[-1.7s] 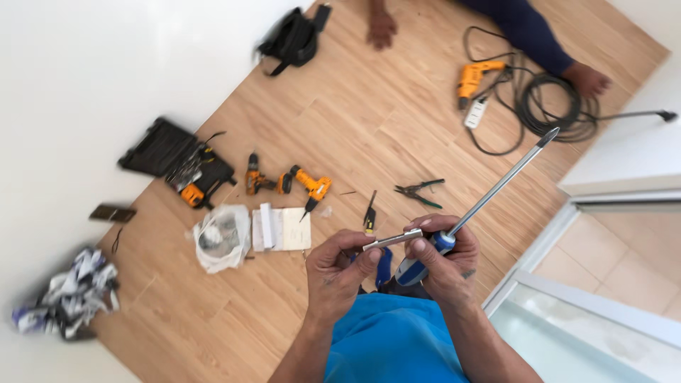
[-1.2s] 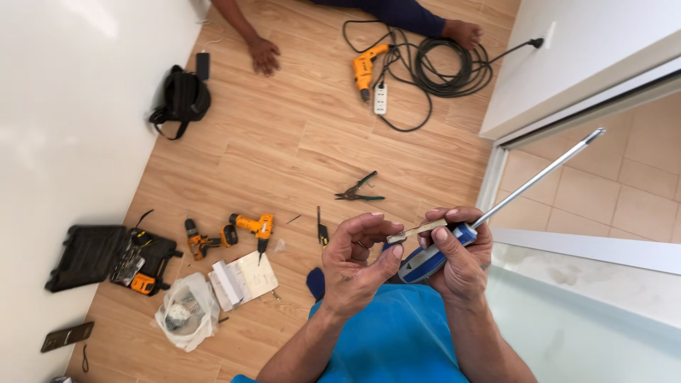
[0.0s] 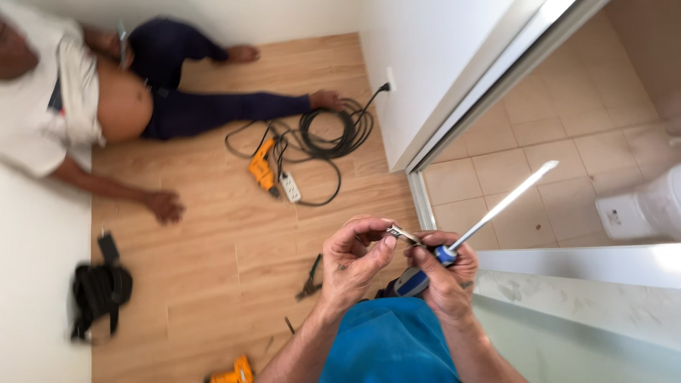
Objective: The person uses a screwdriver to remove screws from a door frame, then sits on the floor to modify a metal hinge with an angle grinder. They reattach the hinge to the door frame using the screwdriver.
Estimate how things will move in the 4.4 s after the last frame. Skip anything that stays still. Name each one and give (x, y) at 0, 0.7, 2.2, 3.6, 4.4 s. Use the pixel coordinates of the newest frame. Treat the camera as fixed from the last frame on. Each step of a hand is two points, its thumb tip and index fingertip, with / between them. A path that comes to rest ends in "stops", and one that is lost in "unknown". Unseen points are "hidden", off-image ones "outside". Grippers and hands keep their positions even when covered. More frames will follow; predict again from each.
blue-handled screwdriver: (468, 234) (551, 101) (556, 30) (562, 52) (619, 55)
small metal hinge piece: (405, 236) (538, 70) outside outside outside
left hand: (390, 244)/(386, 227) (560, 62)/(562, 35) outside outside outside
right hand: (418, 254)/(427, 243) (524, 99)/(525, 94) (538, 5)/(543, 20) (523, 40)/(536, 31) (585, 46)/(593, 41)

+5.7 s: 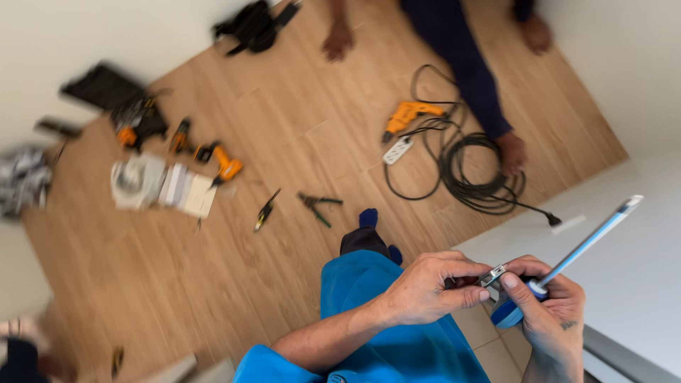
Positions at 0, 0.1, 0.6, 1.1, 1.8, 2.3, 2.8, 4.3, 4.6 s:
blue-handled screwdriver: (558, 270) (517, 257) (299, 256) (158, 255) outside outside outside outside outside
small metal hinge piece: (493, 276) (461, 273) (340, 230) (159, 293) (27, 380) outside outside outside outside
left hand: (486, 299)/(495, 273) (458, 296)/(463, 270) (325, 258)/(329, 240) (146, 317)/(155, 304) outside/(34, 373) outside outside outside outside
right hand: (508, 279)/(507, 272) (479, 272)/(477, 267) (338, 209)/(340, 205) (164, 280)/(163, 276) outside outside outside outside outside

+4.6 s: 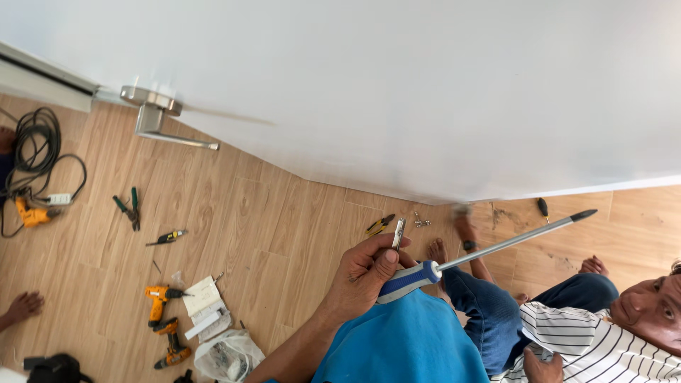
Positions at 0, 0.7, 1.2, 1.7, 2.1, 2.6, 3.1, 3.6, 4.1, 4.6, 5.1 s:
blue-handled screwdriver: (465, 259) (460, 249) (458, 242) (452, 242) (448, 246) (457, 261) (423, 280) (379, 280) (338, 264) (335, 265) (331, 263)
small metal hinge piece: (398, 236) (399, 218) (399, 211) (397, 211) (395, 217) (406, 238) (414, 238) (389, 240) (369, 245) (367, 251) (363, 244)
left hand: (392, 255)/(409, 246) (391, 238)/(405, 232) (390, 229)/(404, 225) (390, 228)/(403, 224) (391, 232)/(401, 231) (408, 252)/(412, 250) (407, 246)/(418, 249) (386, 245)/(396, 259) (361, 249)/(371, 246) (364, 261)/(368, 256) (359, 254)/(363, 254)
right hand: (517, 328)/(561, 333) (495, 316)/(532, 318) (502, 310)/(540, 315) (500, 320)/(530, 326) (499, 322)/(530, 329) (476, 294)/(475, 273) (422, 288)/(411, 281) (387, 295)/(383, 282) (495, 322)/(503, 319) (555, 331)/(570, 320) (515, 350)/(571, 356)

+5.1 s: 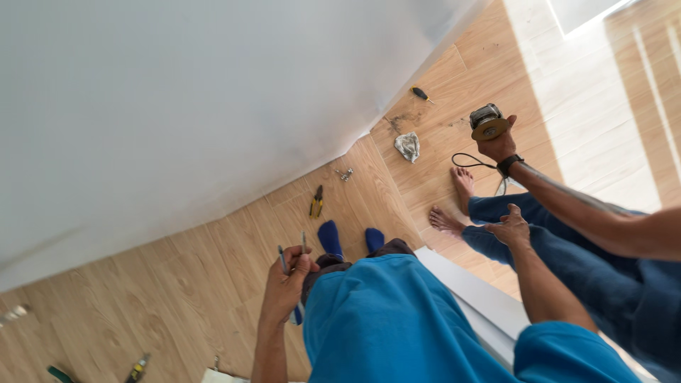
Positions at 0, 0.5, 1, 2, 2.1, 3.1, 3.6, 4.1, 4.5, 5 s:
blue-handled screwdriver: (289, 283) (308, 329) (349, 268) hidden hidden (311, 260) (299, 265) (286, 270) stops
small metal hinge piece: (304, 244) (312, 290) (350, 246) (356, 251) (358, 253) (315, 236) (311, 241) (307, 245) (307, 245) (313, 242)
orange angle grinder: (491, 127) (534, 141) (527, 164) (400, 280) (402, 276) (329, 264) (328, 260) (318, 254) (311, 245) (322, 240)
left hand: (307, 255)/(311, 251) (316, 299)/(320, 296) (352, 256)/(358, 259) (357, 257)/(362, 264) (358, 259)/(363, 266) (320, 229)/(323, 232) (316, 228)/(315, 222) (352, 265)/(351, 247) (353, 255)/(350, 235) (309, 241)/(310, 230)
right hand: (474, 222)/(509, 195) (472, 146)/(476, 141) (467, 194)/(487, 171) (369, 288)/(373, 246) (368, 284)/(371, 247) (356, 228)/(357, 211) (363, 228)/(364, 211) (355, 215)/(352, 204) (348, 208)/(350, 196) (353, 222)/(356, 209)

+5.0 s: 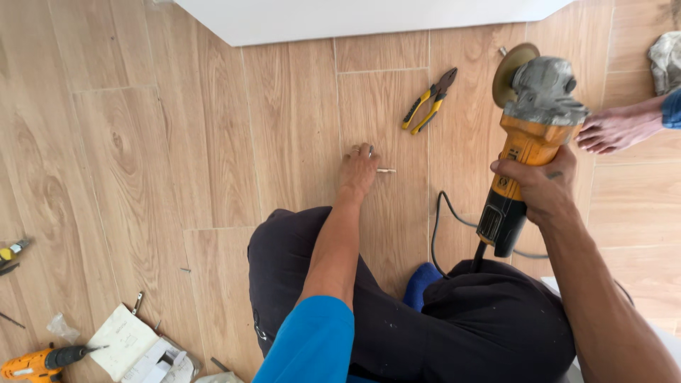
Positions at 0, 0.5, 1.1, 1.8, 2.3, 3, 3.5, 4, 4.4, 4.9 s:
small metal hinge piece: (384, 170) (399, 113) (404, 130) (403, 121) (402, 128) (408, 128) stops
orange angle grinder: (529, 151) (518, 159) (491, 168) (488, 170) (491, 170) (492, 171) (490, 171) (492, 178) (494, 172) (486, 179)
left hand: (369, 168)/(378, 151) (400, 130)/(396, 123) (400, 147)/(401, 140) (397, 142)/(398, 134) (394, 147)/(397, 142) stops
right hand: (496, 163)/(514, 139) (488, 185)/(515, 152) (471, 199)/(492, 161) (473, 202)/(497, 162) (470, 200)/(494, 159) (475, 202)/(496, 163) (473, 199)/(497, 157) (473, 206)/(496, 161) (473, 200)/(501, 156) (469, 206)/(494, 158)

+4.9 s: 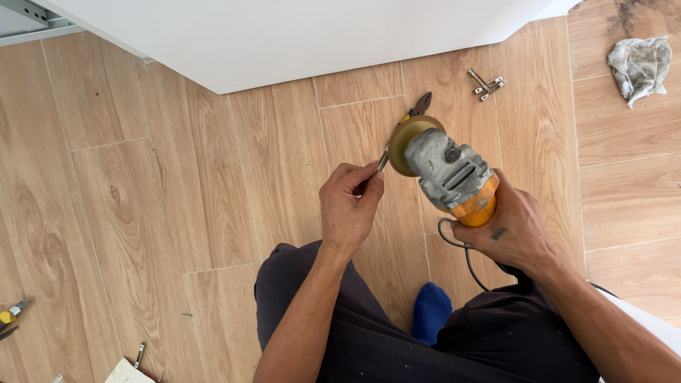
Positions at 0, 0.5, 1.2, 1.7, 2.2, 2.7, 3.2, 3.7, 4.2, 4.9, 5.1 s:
small metal hinge piece: (383, 161) (381, 157) (387, 159) (390, 163) (393, 163) (391, 165) (395, 165) stops
orange angle grinder: (468, 197) (486, 178) (486, 189) (476, 192) (485, 189) (479, 195) (478, 194) (479, 194) (483, 194) stops
left hand: (381, 175)/(381, 166) (377, 174)/(376, 167) (380, 180)/(379, 171) (388, 185)/(387, 174) (386, 181)/(386, 172) (385, 179)/(383, 170) (390, 181)/(387, 170) stops
right hand: (456, 224)/(473, 176) (469, 211)/(495, 169) (462, 221)/(488, 182) (461, 222)/(484, 184) (465, 217)/(492, 177) (463, 222)/(488, 187) (463, 224)/(486, 182) (464, 222)/(488, 176) (465, 222)/(489, 187) stops

